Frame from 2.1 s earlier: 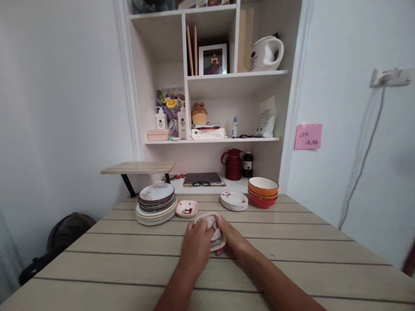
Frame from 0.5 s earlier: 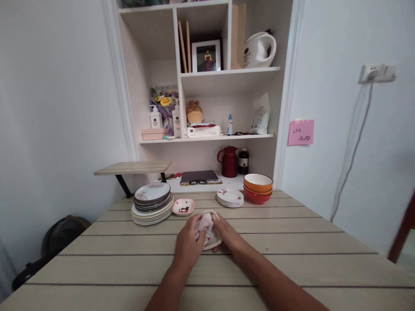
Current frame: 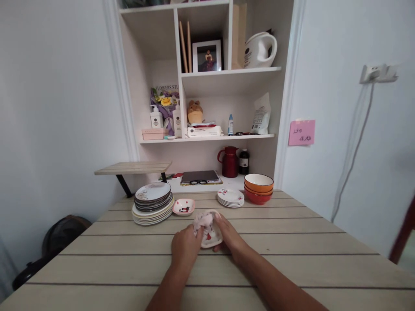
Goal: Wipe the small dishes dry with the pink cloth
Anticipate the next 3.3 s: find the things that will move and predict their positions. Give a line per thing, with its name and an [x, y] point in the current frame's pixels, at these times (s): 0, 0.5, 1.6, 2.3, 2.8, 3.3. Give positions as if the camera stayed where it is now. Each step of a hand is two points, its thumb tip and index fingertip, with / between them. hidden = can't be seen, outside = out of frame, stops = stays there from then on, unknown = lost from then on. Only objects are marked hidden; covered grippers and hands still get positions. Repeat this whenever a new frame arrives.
pale pink cloth: [204, 223] [204, 224] [208, 227] [209, 225] [211, 229] [206, 229]
left hand: [198, 228]/[195, 234] [199, 228]/[193, 230] [207, 236]/[204, 224] [206, 230]/[209, 225] [208, 237]/[215, 238] [199, 235]/[202, 229]
right hand: [213, 214]/[206, 218] [214, 214]/[207, 219] [214, 214]/[207, 219] [214, 217]/[205, 225] stops

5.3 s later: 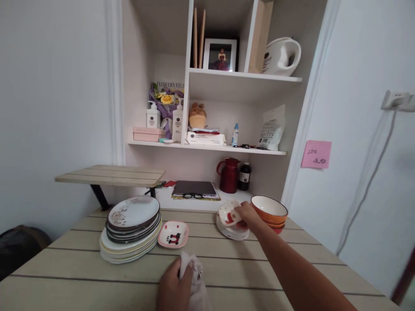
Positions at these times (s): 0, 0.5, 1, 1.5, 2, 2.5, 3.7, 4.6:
pale pink cloth: [194, 278] [195, 279] [196, 278] [197, 277] [199, 280] [198, 282] [199, 282] [204, 301]
pink-rimmed square cartoon dish: [173, 235] [173, 235] [173, 235] [173, 235] [173, 235] [173, 235] [173, 237] [191, 257]
left hand: [191, 263]/[192, 266] [190, 265]/[194, 268] [190, 267]/[195, 267] [191, 268]/[195, 268] [191, 268]/[196, 268] [192, 269]/[196, 268] [192, 269]/[195, 270] [197, 271]/[198, 277]

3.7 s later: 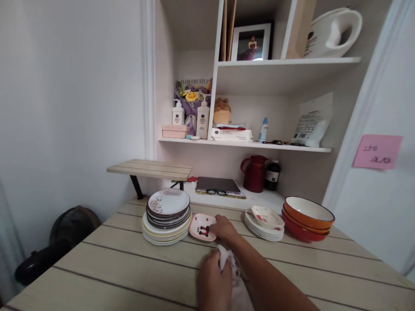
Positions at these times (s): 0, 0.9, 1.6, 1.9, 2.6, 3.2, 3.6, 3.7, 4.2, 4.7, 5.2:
pale pink cloth: [232, 272] [239, 290] [263, 291] [265, 288] [275, 293] [269, 286] [274, 285] [266, 276] [255, 289] [250, 273] [246, 267]
pink-rimmed square cartoon dish: [204, 227] [227, 247] [274, 286] [274, 278] [274, 278] [261, 282] [274, 278] [273, 276] [278, 308] [273, 298] outside
left hand: [225, 259]/[228, 261] [230, 262]/[231, 268] [253, 290]/[255, 272] [257, 305]/[268, 291] outside/[282, 305] [270, 306]/[278, 294] [266, 301]/[277, 294] [257, 293]/[269, 284] [248, 287]/[255, 277] [238, 278]/[244, 270] [241, 275]/[245, 266]
right hand: [211, 229]/[214, 224] [229, 242]/[226, 235] [266, 271]/[258, 260] [269, 268]/[262, 255] [271, 264]/[267, 254] [260, 260]/[254, 271] [272, 249]/[260, 260] [274, 249]/[260, 257] [269, 268]/[251, 262] [268, 264]/[255, 260] [268, 272]/[245, 262]

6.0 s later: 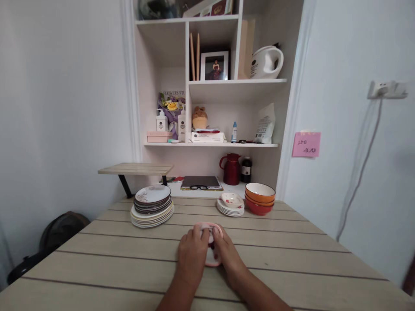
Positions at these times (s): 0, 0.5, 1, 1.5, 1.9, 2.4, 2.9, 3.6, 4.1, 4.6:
pale pink cloth: [209, 234] [210, 238] [209, 234] [210, 237] [209, 234] [208, 235] [208, 236] [185, 232] [197, 235] [201, 240]
pink-rimmed square cartoon dish: [210, 244] [209, 244] [211, 243] [210, 244] [211, 242] [210, 244] [210, 241] [210, 240] [213, 239] [222, 231]
left hand: [202, 238]/[205, 232] [209, 253]/[216, 247] [203, 242]/[206, 235] [205, 244]/[212, 236] [201, 243]/[204, 234] [203, 242]/[208, 230] [206, 243]/[205, 241] [175, 237]/[178, 235] [191, 243]/[196, 226] [192, 242]/[195, 215]
right hand: [215, 227]/[206, 228] [216, 227]/[206, 229] [218, 226]/[207, 226] [216, 227]/[206, 229] [217, 226]/[208, 224] [216, 227]/[206, 226] [217, 226]/[208, 224] [220, 226]/[211, 224] [223, 224]/[214, 222] [232, 220]/[226, 218]

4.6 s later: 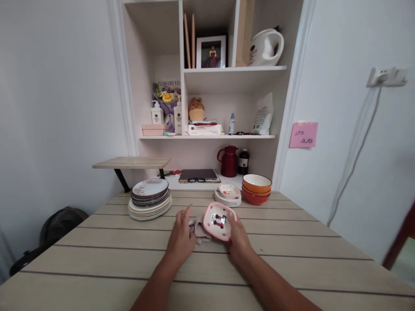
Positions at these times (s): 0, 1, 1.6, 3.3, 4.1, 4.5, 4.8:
pale pink cloth: [198, 231] [205, 220] [203, 222] [211, 232] [204, 231] [200, 231] [190, 225]
pink-rimmed square cartoon dish: [219, 221] [209, 234] [216, 224] [210, 230] [221, 219] [213, 219] [202, 229]
left hand: [190, 233]/[193, 206] [198, 231]/[205, 217] [201, 227]/[197, 227] [209, 234]/[216, 227] unknown
right hand: [229, 210]/[223, 209] [212, 224]/[204, 219] [222, 218]/[218, 208] [217, 217]/[206, 216] [231, 209]/[227, 207] [224, 212]/[218, 205] [207, 229]/[208, 220]

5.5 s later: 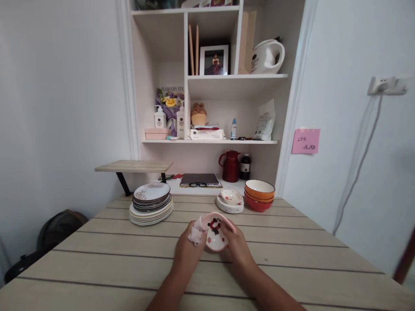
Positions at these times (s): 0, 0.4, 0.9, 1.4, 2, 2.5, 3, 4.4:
pale pink cloth: [198, 231] [210, 240] [184, 224] [199, 235] [197, 229] [209, 235] [199, 230] [206, 235]
pink-rimmed square cartoon dish: [215, 232] [221, 227] [223, 225] [218, 234] [213, 238] [216, 233] stops
left hand: [203, 232]/[203, 227] [215, 245]/[210, 233] [193, 220]/[189, 217] [201, 228]/[202, 215] [205, 230]/[204, 227] [198, 241]/[206, 226] [197, 235]/[200, 222] [197, 237]/[202, 228]
right hand: [219, 225]/[215, 223] [225, 221]/[222, 224] [230, 218]/[225, 218] [223, 228]/[217, 230] [217, 231]/[210, 233] [223, 236]/[216, 218] [221, 234]/[214, 225] [223, 238]/[213, 229]

